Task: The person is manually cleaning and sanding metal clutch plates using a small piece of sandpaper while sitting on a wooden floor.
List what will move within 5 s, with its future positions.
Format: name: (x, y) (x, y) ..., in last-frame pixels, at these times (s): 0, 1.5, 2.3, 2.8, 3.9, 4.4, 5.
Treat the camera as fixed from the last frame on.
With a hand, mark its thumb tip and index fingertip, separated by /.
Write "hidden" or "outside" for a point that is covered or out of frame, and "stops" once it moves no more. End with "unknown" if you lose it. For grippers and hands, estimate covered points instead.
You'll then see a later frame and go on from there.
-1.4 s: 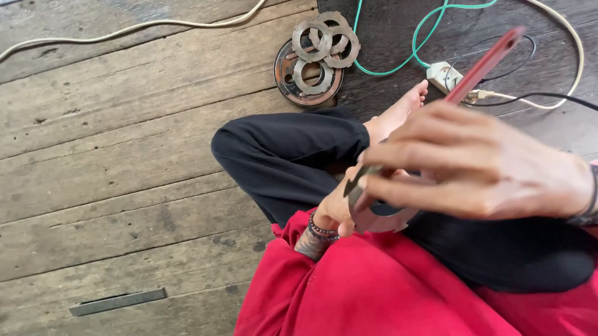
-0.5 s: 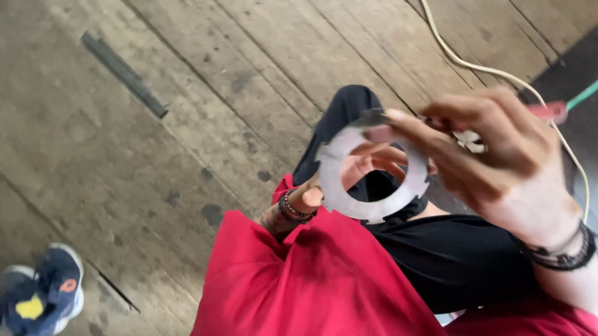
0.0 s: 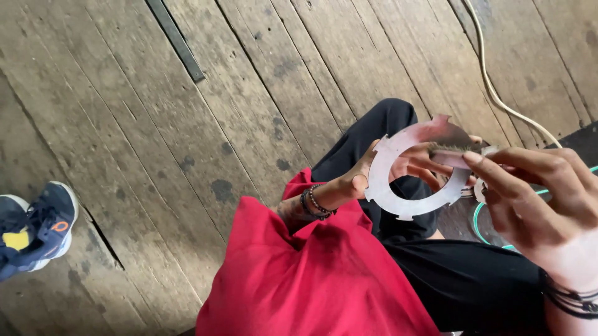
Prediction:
toothed steel clutch plate: (420, 168) (435, 187) (437, 185) (437, 187) (442, 184) (442, 182) (447, 182)
red-handled wire brush: (516, 166) (532, 162) (525, 166) (533, 166) (535, 173) (542, 164) (538, 169)
left hand: (393, 137)/(444, 137) (360, 200)/(462, 157) (368, 207)/(459, 152) (366, 211)/(462, 151) (373, 210)/(458, 148) (374, 212)/(455, 145) (380, 210)/(453, 169)
right hand: (492, 176)/(472, 154) (525, 173)/(503, 169) (506, 184)/(487, 179) (511, 182)/(498, 173) (503, 193)/(486, 181) (506, 172)/(496, 174) (504, 192)/(485, 175)

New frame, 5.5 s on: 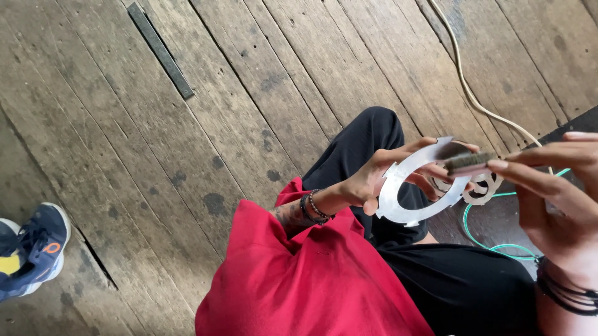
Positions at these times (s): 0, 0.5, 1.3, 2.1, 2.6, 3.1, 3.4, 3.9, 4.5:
toothed steel clutch plate: (424, 181) (423, 177) (424, 176) (421, 177) (421, 174) (417, 168) (417, 162) (411, 163) (401, 174)
red-handled wire brush: (528, 159) (509, 164) (513, 151) (510, 152) (500, 171) (475, 166) (468, 171) (476, 150) (462, 160)
left hand: (367, 214)/(439, 146) (367, 209)/(435, 141) (368, 209)/(432, 141) (367, 215)/(433, 145) (373, 216)/(432, 140) (383, 223)/(414, 141) (396, 223)/(423, 141) (394, 232)/(410, 144) (396, 239)/(380, 159)
right hand: (517, 169)/(497, 164) (481, 174)/(464, 173) (500, 162)/(482, 154) (494, 162)/(490, 137) (478, 165)/(492, 143) (477, 178)/(465, 148) (458, 176)/(445, 150) (465, 151)/(455, 128) (460, 169)/(445, 165)

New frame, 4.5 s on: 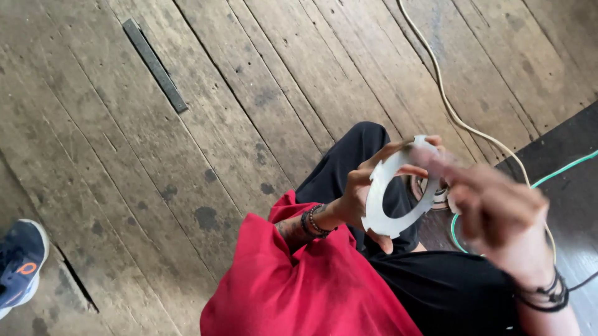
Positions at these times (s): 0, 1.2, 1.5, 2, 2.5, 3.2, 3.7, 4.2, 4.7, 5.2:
toothed steel clutch plate: (403, 188) (417, 190) (403, 186) (410, 192) (419, 207) (431, 195) (427, 195) (432, 200) (438, 201) (434, 193)
red-handled wire brush: (460, 177) (435, 214) (509, 179) (517, 203) (511, 194) (539, 188) (513, 181) (535, 173) (514, 203) (515, 179)
left hand: (394, 251)/(384, 172) (404, 255)/(433, 183) (374, 230)/(419, 162) (404, 260)/(393, 138) (404, 269)/(418, 159) (406, 255)/(423, 151) (404, 253)/(416, 152) (407, 255)/(431, 153) (414, 255)/(444, 148) (424, 163)/(432, 151)
right hand: (458, 186)/(444, 181) (435, 229)/(417, 206) (506, 180)/(518, 171) (506, 205)/(486, 211) (482, 202)/(487, 194) (529, 203)/(535, 192) (496, 197)/(511, 168) (530, 180)/(513, 184) (480, 209)/(509, 187) (480, 183)/(495, 170)

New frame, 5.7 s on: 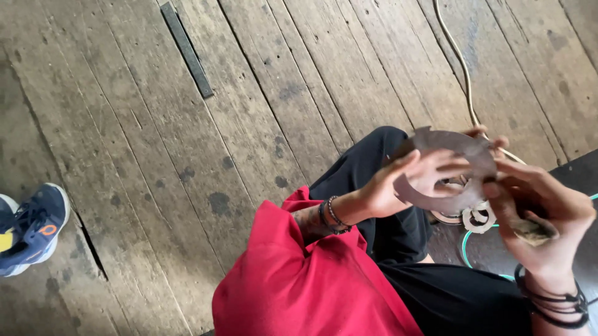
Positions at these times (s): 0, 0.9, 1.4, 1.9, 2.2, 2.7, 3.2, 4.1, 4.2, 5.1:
toothed steel clutch plate: (443, 171) (457, 180) (455, 179) (456, 171) (448, 173) (448, 200) (448, 194) (431, 209) (430, 202) (447, 202)
red-handled wire brush: (533, 219) (512, 178) (487, 189) (469, 192) (519, 198) (533, 187) (539, 182) (478, 204) (458, 226) (489, 204)
left hand: (417, 158)/(469, 141) (413, 201)/(478, 141) (437, 212)/(477, 139) (434, 224)/(480, 133) (424, 222)/(471, 130) (408, 191)/(478, 183) (428, 248)/(469, 156) (424, 271)/(436, 176) (431, 264)/(455, 178) (440, 268)/(451, 163)
right hand: (488, 191)/(499, 161) (507, 189)/(540, 156) (479, 199)/(515, 157) (465, 207)/(489, 164) (505, 194)/(516, 173) (480, 193)/(532, 172) (528, 188)/(547, 174) (468, 204)/(465, 185) (452, 223)/(448, 204) (481, 208)/(481, 187)

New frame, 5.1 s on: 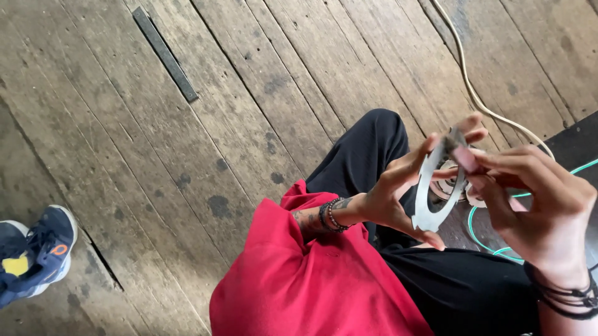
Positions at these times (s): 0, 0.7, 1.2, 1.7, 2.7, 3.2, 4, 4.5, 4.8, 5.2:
toothed steel clutch plate: (439, 182) (445, 178) (452, 176) (453, 174) (451, 174) (443, 196) (440, 209) (437, 196) (432, 203) (443, 203)
red-handled wire brush: (486, 177) (495, 168) (498, 191) (508, 175) (485, 192) (512, 177) (518, 181) (505, 174) (522, 170) (521, 179)
left hand: (441, 250)/(436, 142) (439, 246)/(450, 129) (433, 245)/(467, 140) (433, 236)/(458, 148) (419, 229)/(468, 164) (393, 219)/(469, 185) (395, 257)/(459, 181) (391, 236)/(459, 173) (389, 241)/(451, 175) (410, 262)/(457, 178)
right hand: (479, 182)/(476, 161) (490, 178)/(483, 155) (483, 197)/(480, 175) (493, 182)/(489, 160) (471, 201)/(461, 180) (486, 199)/(476, 178) (484, 198)/(480, 191) (477, 196)/(471, 185) (491, 180)/(490, 170) (493, 179)/(502, 162)

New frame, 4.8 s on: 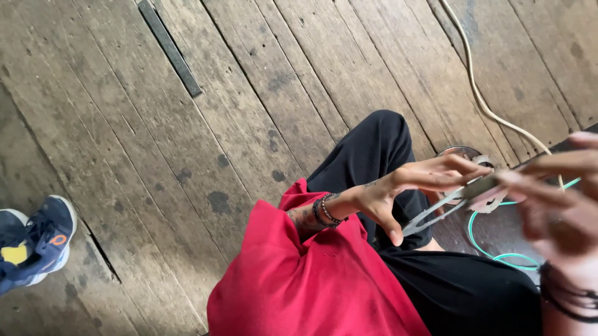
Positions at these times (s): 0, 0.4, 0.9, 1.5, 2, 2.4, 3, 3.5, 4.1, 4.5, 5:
toothed steel clutch plate: (441, 207) (453, 207) (448, 202) (447, 189) (442, 182) (418, 211) (474, 254) (540, 322) outside outside outside
red-handled wire brush: (534, 175) (533, 185) (507, 194) (480, 171) (529, 183) outside outside outside outside outside outside
left hand: (396, 245)/(461, 179) (417, 266)/(468, 182) (409, 251)/(473, 188) (436, 252)/(447, 160) (416, 226)/(469, 134) (410, 184)/(469, 184) (437, 262)/(512, 220) (529, 312)/(565, 300) (562, 309)/(582, 330) (511, 307)/outside (517, 308)/(513, 332)
right hand: (502, 185)/(501, 175) (504, 184)/(514, 167) (476, 208)/(468, 200) (480, 174)/(493, 150) (511, 182)/(515, 161) (495, 209)/(518, 195) (512, 231)/(569, 223) outside outside outside outside

